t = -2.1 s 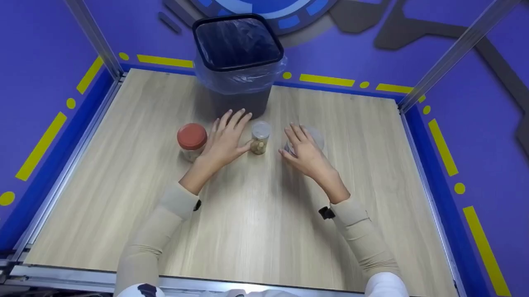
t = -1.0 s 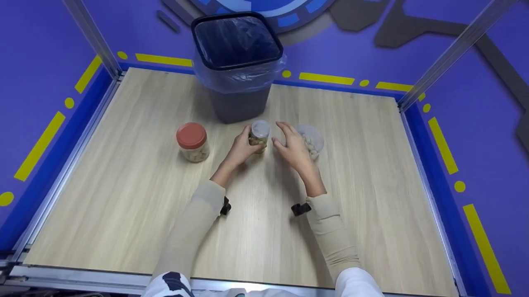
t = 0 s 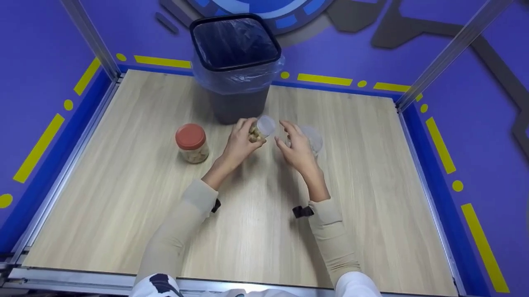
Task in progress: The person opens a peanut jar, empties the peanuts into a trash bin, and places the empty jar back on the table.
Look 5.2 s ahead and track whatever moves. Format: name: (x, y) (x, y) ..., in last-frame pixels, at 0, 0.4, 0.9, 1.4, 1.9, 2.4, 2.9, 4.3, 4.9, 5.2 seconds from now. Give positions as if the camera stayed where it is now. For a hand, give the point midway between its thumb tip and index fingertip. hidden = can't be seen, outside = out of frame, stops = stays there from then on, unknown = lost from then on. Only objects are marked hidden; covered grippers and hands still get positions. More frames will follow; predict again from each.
small translucent jar lid: (266, 125) (270, 128) (274, 131) (275, 132) (275, 137) (276, 133) (275, 136) (278, 134) (279, 137) (279, 141)

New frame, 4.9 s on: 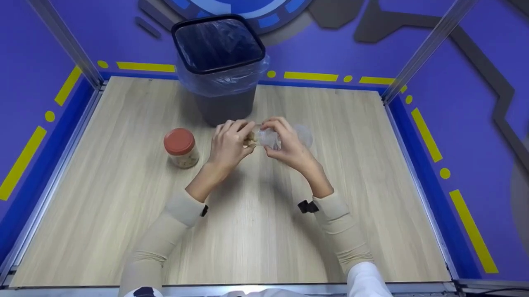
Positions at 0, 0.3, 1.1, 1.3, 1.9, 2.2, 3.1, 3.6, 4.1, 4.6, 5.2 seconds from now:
small clear plastic jar: (252, 137) (250, 135) (249, 131) (249, 130) (247, 128) (245, 128) (241, 129) (240, 127) (231, 125) (227, 121) (218, 97)
small translucent jar lid: (268, 137) (269, 140) (265, 147) (262, 150) (256, 155) stops
left hand: (257, 138) (253, 138) (249, 134) (249, 133) (247, 129) (246, 129) (242, 130) (239, 128) (231, 125) (227, 124) (220, 98)
right hand: (267, 141) (269, 142) (265, 148) (261, 152) (259, 156) (261, 156) (276, 87) (268, 53) (264, 50) (268, 59) (268, 66)

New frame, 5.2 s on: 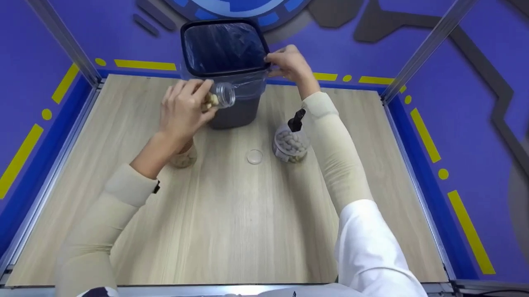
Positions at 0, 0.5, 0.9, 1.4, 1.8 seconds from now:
small clear plastic jar: (216, 97) (211, 57) (209, 50) (209, 44) (212, 45)
left hand: (218, 98) (213, 61) (210, 52) (209, 39) (210, 41)

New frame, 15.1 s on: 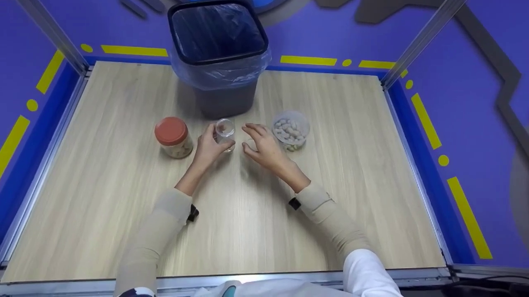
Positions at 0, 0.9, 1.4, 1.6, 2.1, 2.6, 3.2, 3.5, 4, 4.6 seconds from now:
jar with red lid: (174, 137) (174, 137) (174, 137) (174, 137) (174, 137) (174, 137) (173, 137) (174, 135) (174, 122) (196, 120)
left hand: (232, 139) (233, 136) (210, 147) (191, 147) (161, 149) (170, 144) (178, 140) (180, 140) (180, 127) (195, 125)
right hand: (246, 138) (253, 136) (243, 143) (231, 150) (212, 148) (201, 140) (197, 139) (197, 136) (201, 125) (209, 116)

